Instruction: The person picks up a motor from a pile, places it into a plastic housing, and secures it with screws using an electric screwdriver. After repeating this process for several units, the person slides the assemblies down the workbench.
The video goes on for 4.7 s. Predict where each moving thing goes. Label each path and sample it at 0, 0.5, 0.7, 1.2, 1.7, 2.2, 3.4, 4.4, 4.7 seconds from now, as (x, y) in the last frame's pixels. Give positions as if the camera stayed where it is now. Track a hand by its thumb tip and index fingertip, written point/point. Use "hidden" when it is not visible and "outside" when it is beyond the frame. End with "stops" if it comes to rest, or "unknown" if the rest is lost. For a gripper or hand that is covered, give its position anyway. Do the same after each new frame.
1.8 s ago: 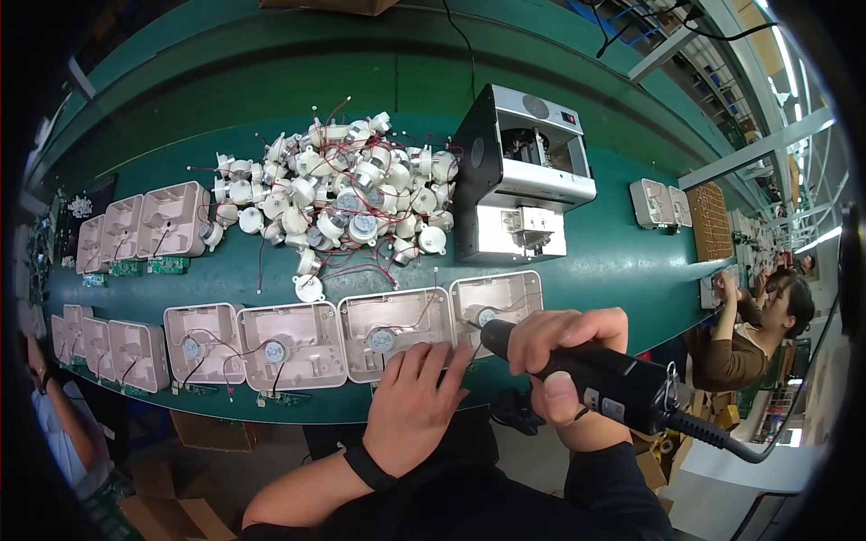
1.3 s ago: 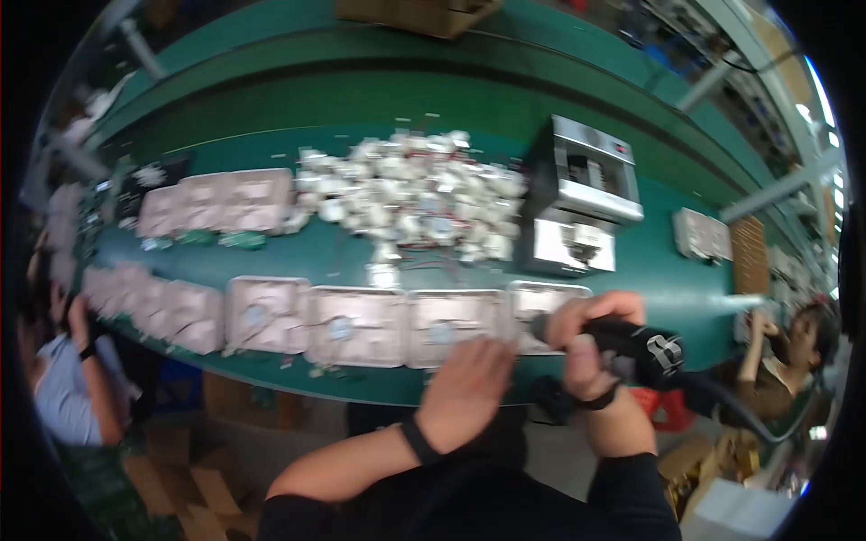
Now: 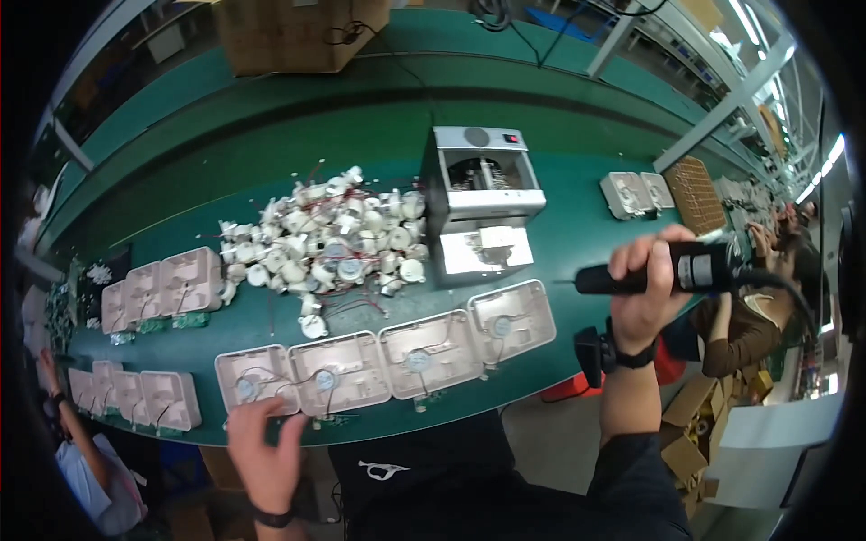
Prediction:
black electric screwdriver: (656, 272) (615, 242) (581, 360) (529, 371) (512, 350) (505, 355) (468, 394) (606, 205) (615, 366)
pale plastic housing with motor: (430, 353) (430, 353) (430, 353) (430, 353) (431, 351) (415, 343) (447, 356) stops
pale plastic housing with motor: (257, 380) (267, 381) (267, 380) (264, 386) (264, 386) (264, 386) (264, 386) (266, 380) (298, 377)
left hand: (290, 418)/(275, 408) (241, 381)/(222, 347) (244, 386)/(222, 351) (244, 401)/(216, 367) (425, 372)/(423, 348) (422, 371)/(416, 353) (427, 438)/(412, 400) (230, 399)/(220, 383) (257, 395)/(253, 381)
right hand: (657, 246)/(665, 229) (594, 210)/(596, 199) (568, 356)/(580, 306) (484, 377)/(507, 327) (440, 363)/(465, 322) (454, 368)/(479, 325) (410, 410)/(437, 356) (587, 187)/(591, 172) (611, 366)/(616, 311)

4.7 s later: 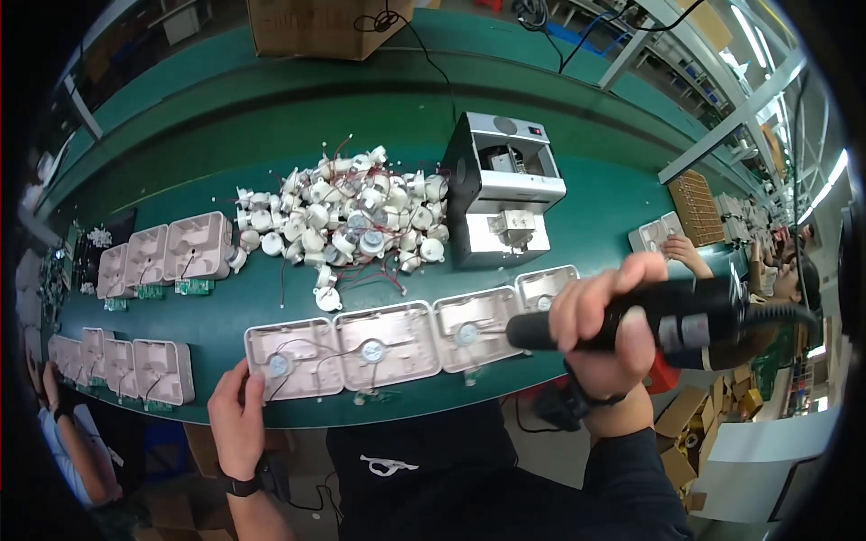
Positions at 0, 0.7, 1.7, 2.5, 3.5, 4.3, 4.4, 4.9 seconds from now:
black electric screwdriver: (629, 319) (530, 354) (626, 206) (552, 354) (617, 207) (522, 364) (521, 366) (513, 355)
pale plastic housing with motor: (294, 360) (340, 370) (354, 362) (387, 360) (412, 347) (425, 345) stops
left hand: (251, 377)/(247, 364) (312, 383)/(290, 349) (325, 379)/(301, 340) (368, 372)/(338, 333) (395, 360)/(362, 324) (411, 356)/(381, 319) unknown
right hand: (627, 316)/(625, 271) (480, 366)/(501, 319) (613, 176)/(614, 166) (497, 371)/(520, 319) (609, 175)/(610, 164) (456, 383)/(483, 328) (459, 383)/(487, 330) (449, 366)/(476, 322)

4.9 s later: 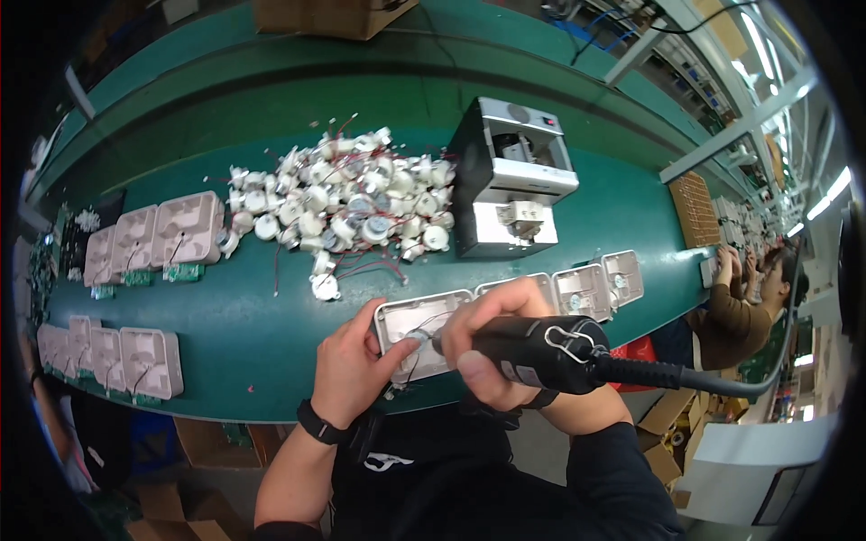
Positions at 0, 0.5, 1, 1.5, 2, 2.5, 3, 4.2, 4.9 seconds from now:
black electric screwdriver: (528, 352) (629, 195) (566, 361) (472, 363) (495, 320) (264, 375) hidden hidden hidden
pale plastic housing with motor: (622, 277) (622, 277) (622, 277) (622, 277) (622, 277) (622, 277) (622, 277) (702, 283) (676, 272)
pale plastic housing with motor: (582, 293) (582, 293) (582, 293) (582, 293) (582, 293) (582, 293) (582, 293) (685, 284) (652, 268)
pale plastic housing with motor: (514, 289) (514, 289) (514, 289) (514, 289) (514, 289) (514, 289) (514, 289) (643, 272) (633, 266)
pale plastic housing with motor: (425, 335) (421, 335) (427, 330) (428, 334) (380, 335) (429, 325) (410, 326) (572, 257) (579, 262)
left hand: (416, 346)/(385, 303) (401, 373)/(376, 299) (398, 371)/(378, 296) (402, 376)/(383, 301) (384, 375)/(358, 302) (346, 444)/(336, 395) unknown
right hand: (460, 362)/(490, 316) (617, 164)/(618, 154) (539, 370)/(545, 305) (404, 378)/(421, 326) (406, 350)/(440, 287) (375, 399)/(385, 351) (387, 402)/(386, 384) (568, 305)/(568, 299) (682, 281)/(681, 293)

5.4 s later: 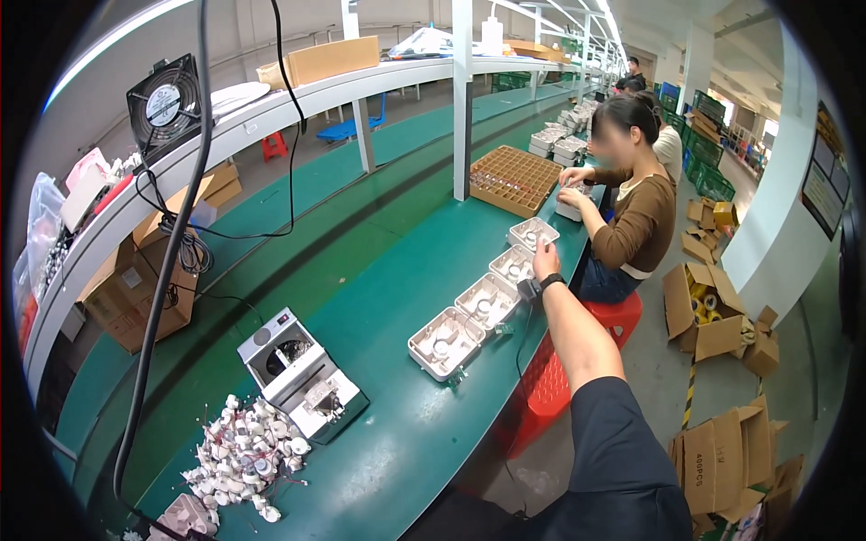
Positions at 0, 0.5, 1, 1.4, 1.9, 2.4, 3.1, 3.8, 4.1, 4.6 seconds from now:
pale plastic housing with motor: (447, 342) (447, 342) (446, 335) (460, 331) (467, 334) stops
pale plastic housing with circuit board: outside outside outside outside outside outside outside outside outside (341, 534)
right hand: (537, 238)/(547, 240) (535, 261)/(547, 264) (431, 399)/(431, 380) (448, 407)/(444, 391) outside/(311, 515) outside/(319, 502) (307, 531)/(307, 497) outside/(326, 506) outside/(302, 524) (356, 520)/(352, 483)

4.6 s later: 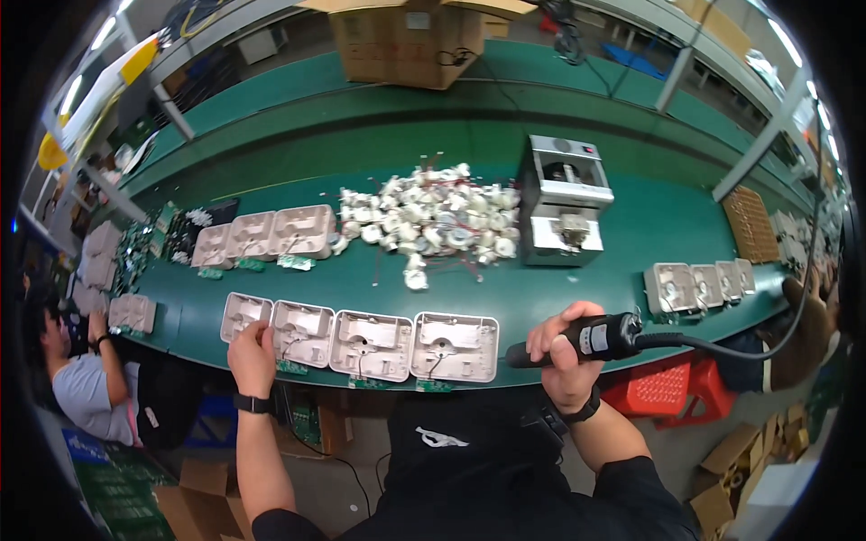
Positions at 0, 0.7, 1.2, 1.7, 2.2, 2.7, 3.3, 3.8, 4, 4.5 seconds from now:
black electric screwdriver: (575, 342) (650, 222) (605, 209) stops
pale plastic housing with circuit board: (455, 348) (568, 311) stops
pale plastic housing with circuit board: (372, 345) (497, 322) stops
pale plastic housing with circuit board: (302, 333) (415, 325) stops
pale plastic housing with circuit board: (246, 319) (333, 323) stops
small white motor with wires: hidden hidden hidden hidden hidden hidden hidden (428, 183) (396, 153) (332, 226)
small white motor with wires: hidden hidden hidden hidden hidden hidden (392, 217) (370, 188) (358, 191) (344, 247)
small white motor with wires: (415, 280) (415, 280) (415, 280) (415, 280) hidden hidden hidden (360, 216) (362, 214) (334, 263)
left hand: (267, 331)/(264, 326) (367, 340)/(358, 325) (395, 358)/(386, 326) (389, 310)/(386, 284) (419, 284)/(403, 253) (411, 270)/(411, 248) (398, 233)/(393, 214) (376, 194)/(377, 203) (348, 179)/(370, 190) (317, 216)/(342, 215)
right hand: (554, 342)/(570, 311) (626, 215)/(630, 215) (614, 277)/(628, 257) (604, 321)/(612, 318) (501, 267)/(485, 254) (492, 262)/(484, 254) (450, 237)/(443, 230) (427, 204)/(429, 182) (395, 168)/(404, 151) (410, 204)/(407, 195)

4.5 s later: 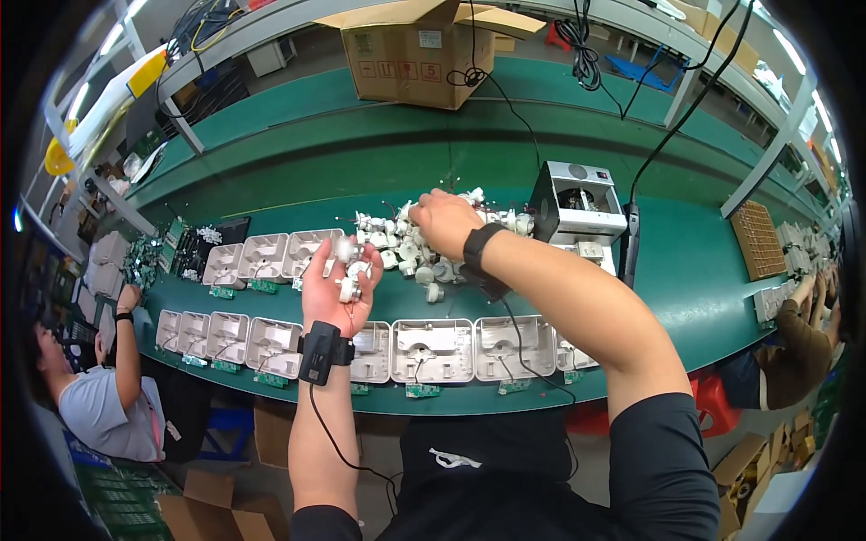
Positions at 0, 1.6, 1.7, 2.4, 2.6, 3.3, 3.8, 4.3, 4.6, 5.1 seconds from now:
small white motor with wires: (413, 215) (575, 346) (574, 345) stops
small white motor with wires: (346, 250) (524, 420) (522, 420) (517, 405) (518, 397) (513, 365) (498, 353) stops
small white motor with wires: (359, 272) (509, 442) (506, 443) (503, 428) (499, 426) (471, 439) (462, 439) (451, 412) (454, 418) (436, 423)
small white motor with wires: (349, 289) (486, 454) (484, 454) (481, 444) (479, 443) (440, 456) (431, 454) (427, 443) (434, 453) (416, 456)
left hand: (331, 240)/(357, 240) (523, 417)/(541, 416) (521, 418)/(539, 416) (494, 389)/(528, 401) (497, 390)/(524, 393) (470, 424)/(487, 410) (451, 443)/(469, 415) (444, 421)/(447, 386) (455, 424)/(459, 389) (420, 412)/(446, 400)
right hand: (424, 227)/(421, 218) (582, 363)/(584, 342) (581, 362)/(582, 341) (582, 357)/(580, 338) (537, 404)/(543, 374) (521, 378)/(522, 353) (506, 365)/(507, 352) (495, 381)/(492, 362) (476, 416)/(470, 411) (448, 429)/(437, 406)

